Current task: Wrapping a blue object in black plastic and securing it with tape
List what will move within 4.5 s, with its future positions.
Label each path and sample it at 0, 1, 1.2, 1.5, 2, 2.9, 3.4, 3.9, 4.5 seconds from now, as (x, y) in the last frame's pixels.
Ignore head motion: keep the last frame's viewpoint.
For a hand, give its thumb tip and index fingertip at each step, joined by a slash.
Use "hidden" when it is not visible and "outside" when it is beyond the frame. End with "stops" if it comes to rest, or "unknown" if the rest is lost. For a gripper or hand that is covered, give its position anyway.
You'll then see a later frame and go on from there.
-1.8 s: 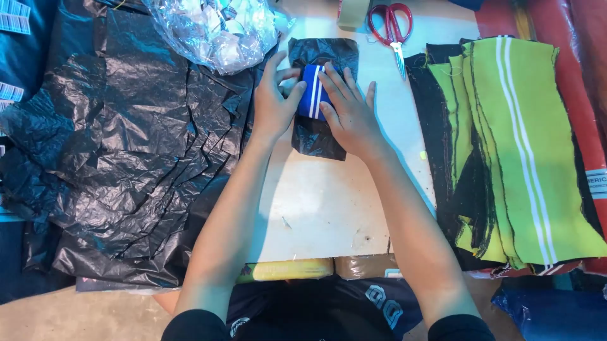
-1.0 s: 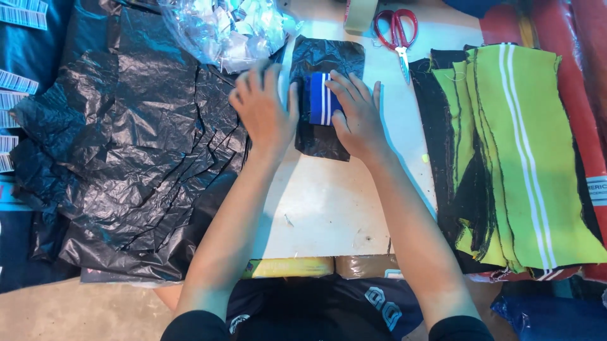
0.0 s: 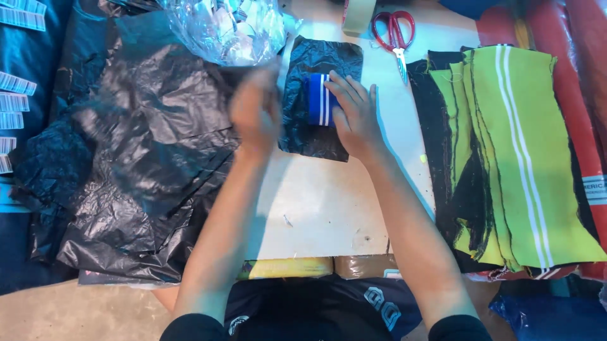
folded blue fabric with white stripes: (322, 99) (323, 101) (324, 101) (328, 98) (262, 72) (374, 111) (377, 108) (377, 107) (420, 93)
small black plastic sheet: (321, 99) (321, 99) (321, 99) (321, 99) (321, 99) (313, 114) (256, 101) hidden hidden
larger black plastic sheet: (175, 123) (362, 88) (398, 73) (405, 78) (385, 80) (368, 95) (368, 95) (368, 95) (347, 116)
left hand: (271, 80)/(280, 71) (238, 100)/(249, 88) (260, 92)/(265, 80) (343, 125)/(322, 86) (251, 77)/(249, 59) (299, 106)/(274, 87) (203, 92)/(201, 54) (235, 75)/(234, 57) (338, 138)/(333, 110)
right hand: (339, 106)/(323, 84) (429, 74)/(434, 72) (455, 74)/(456, 69) (472, 80)/(470, 78) (444, 80)/(441, 76) (373, 89)/(386, 79) (383, 85)/(392, 79) (385, 84)/(394, 78) (436, 76)/(446, 72)

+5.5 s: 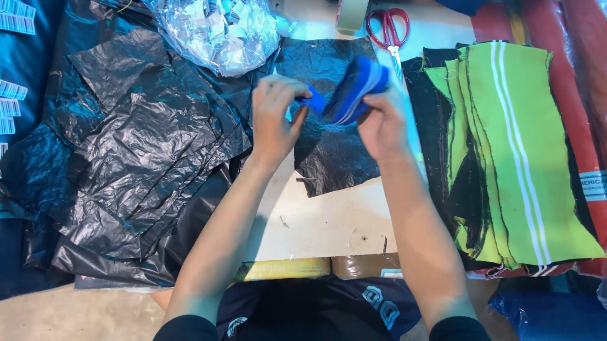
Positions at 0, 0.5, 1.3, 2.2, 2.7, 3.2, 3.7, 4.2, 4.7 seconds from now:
folded blue fabric with white stripes: (351, 93) (332, 106) (341, 100) (340, 101) (339, 104) (339, 104) (332, 106) (328, 106) (327, 108)
left hand: (305, 101)/(309, 95) (311, 101)/(305, 71) (309, 111)/(301, 90) (343, 128)/(335, 87) (302, 105)/(293, 105) (305, 100)/(285, 93) (296, 90)/(301, 67) (338, 120)/(326, 67) (309, 100)/(305, 71)
right hand: (367, 99)/(368, 76) (346, 102)/(344, 83) (346, 79)/(349, 43) (346, 89)/(347, 74) (374, 95)/(383, 96) (359, 93)/(345, 94) (345, 108)/(334, 81) (336, 116)/(334, 81) (327, 130)/(334, 82)

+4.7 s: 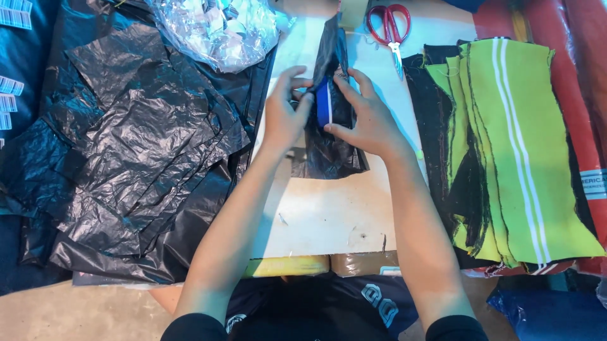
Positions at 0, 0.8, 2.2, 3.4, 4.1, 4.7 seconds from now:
folded blue fabric with white stripes: (326, 104) (332, 97) (356, 85) (373, 79) (336, 99) (331, 102)
left hand: (308, 97)/(304, 67) (295, 95)/(288, 68) (353, 141)/(324, 95) (370, 155)/(371, 128) (291, 107)/(279, 79) (266, 102)/(230, 81)
right hand: (326, 127)/(334, 78) (312, 122)/(320, 83) (346, 104)/(352, 70) (366, 79)/(379, 63) (336, 98)/(342, 81) (338, 97)/(346, 73)

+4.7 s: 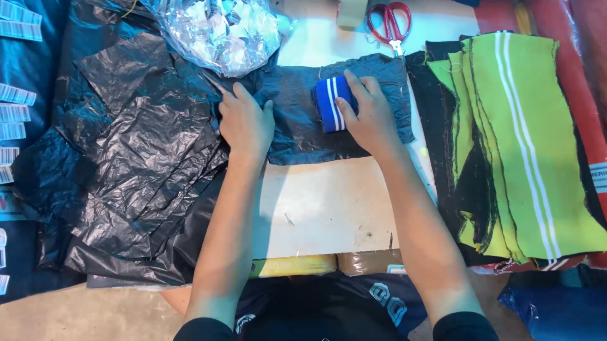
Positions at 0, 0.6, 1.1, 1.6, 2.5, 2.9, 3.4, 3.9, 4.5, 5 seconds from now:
folded blue fabric with white stripes: (334, 103) (324, 93) (329, 100) (329, 95) hidden hidden hidden hidden hidden hidden
larger black plastic sheet: (332, 110) (330, 110) (328, 109) (349, 108) (359, 108) (357, 109) (354, 113) (348, 113) (345, 114) (353, 115)
left hand: (269, 105)/(234, 86) (255, 92)/(240, 73) (257, 83)/(253, 82) (292, 58)/(288, 57) (350, 109)/(349, 88) (358, 125)/(361, 99) (352, 119)/(353, 104) (352, 107)/(342, 109) (345, 103)/(338, 112) (343, 104)/(335, 109)
right hand: (340, 98)/(348, 74) (314, 107)/(313, 80) (314, 106)/(317, 79) (331, 101)/(328, 78) (399, 78)/(395, 78) (369, 90)/(372, 89) (378, 102)/(386, 97) (385, 101)/(393, 105) (388, 94)/(387, 99) (407, 79)/(409, 71)

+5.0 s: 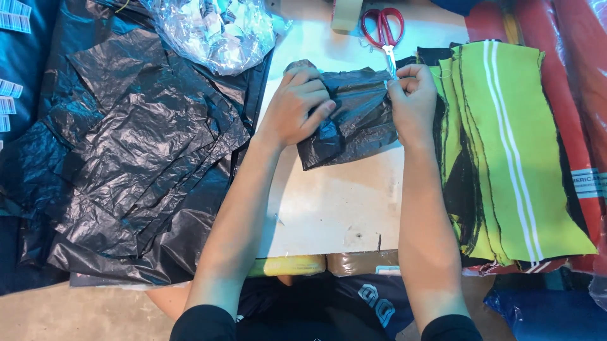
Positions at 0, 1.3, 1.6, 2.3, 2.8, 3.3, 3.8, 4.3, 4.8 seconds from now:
folded blue fabric with white stripes: hidden hidden hidden (330, 105) (356, 92) (365, 91) (356, 96) (340, 109) (336, 97)
larger black plastic sheet: (344, 114) (340, 108) (337, 109) (330, 109) (327, 108) (343, 129) (339, 121) (340, 119) (339, 116)
left hand: (334, 102)/(327, 108) (324, 93)/(333, 80) (336, 113)/(326, 90) (291, 80)/(297, 70) (313, 113)/(314, 93) (297, 103)/(281, 96) (304, 109)/(292, 96) (306, 97)/(293, 99) (308, 92)/(298, 96)
right hand: (397, 80)/(399, 72) (371, 77)/(379, 69) (359, 80)/(366, 72) (351, 80)/(360, 98) (344, 88)/(370, 72) (362, 84)/(375, 73) (351, 84)/(372, 73) (333, 101)/(358, 76) (335, 84)/(356, 66)

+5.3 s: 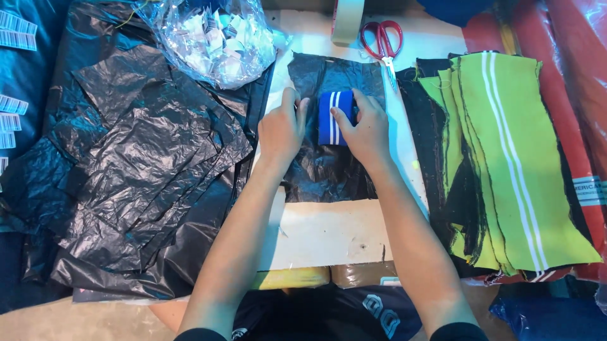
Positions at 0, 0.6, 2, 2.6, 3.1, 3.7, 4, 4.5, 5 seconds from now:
folded blue fabric with white stripes: (336, 117) (337, 118) (347, 108) (347, 110) (348, 108) (347, 111) (348, 112) (348, 118) (348, 119)
larger black plastic sheet: (334, 129) (340, 129) (349, 126) (348, 128) (349, 128) (350, 128) (352, 127) (353, 127) (347, 127)
left hand: (309, 101)/(299, 106) (306, 109)/(330, 99) (343, 136)/(343, 87) (354, 96)/(353, 82) (342, 146)/(344, 92) (346, 132)/(341, 90) (346, 143)/(344, 97) stops
right hand: (335, 107)/(354, 90) (337, 108)/(352, 87) (337, 108)/(350, 94) (341, 112)/(350, 94) (337, 109)/(349, 93) (338, 113)/(350, 100) (341, 105)/(350, 100) (371, 114)/(390, 123) (361, 98)/(365, 101)

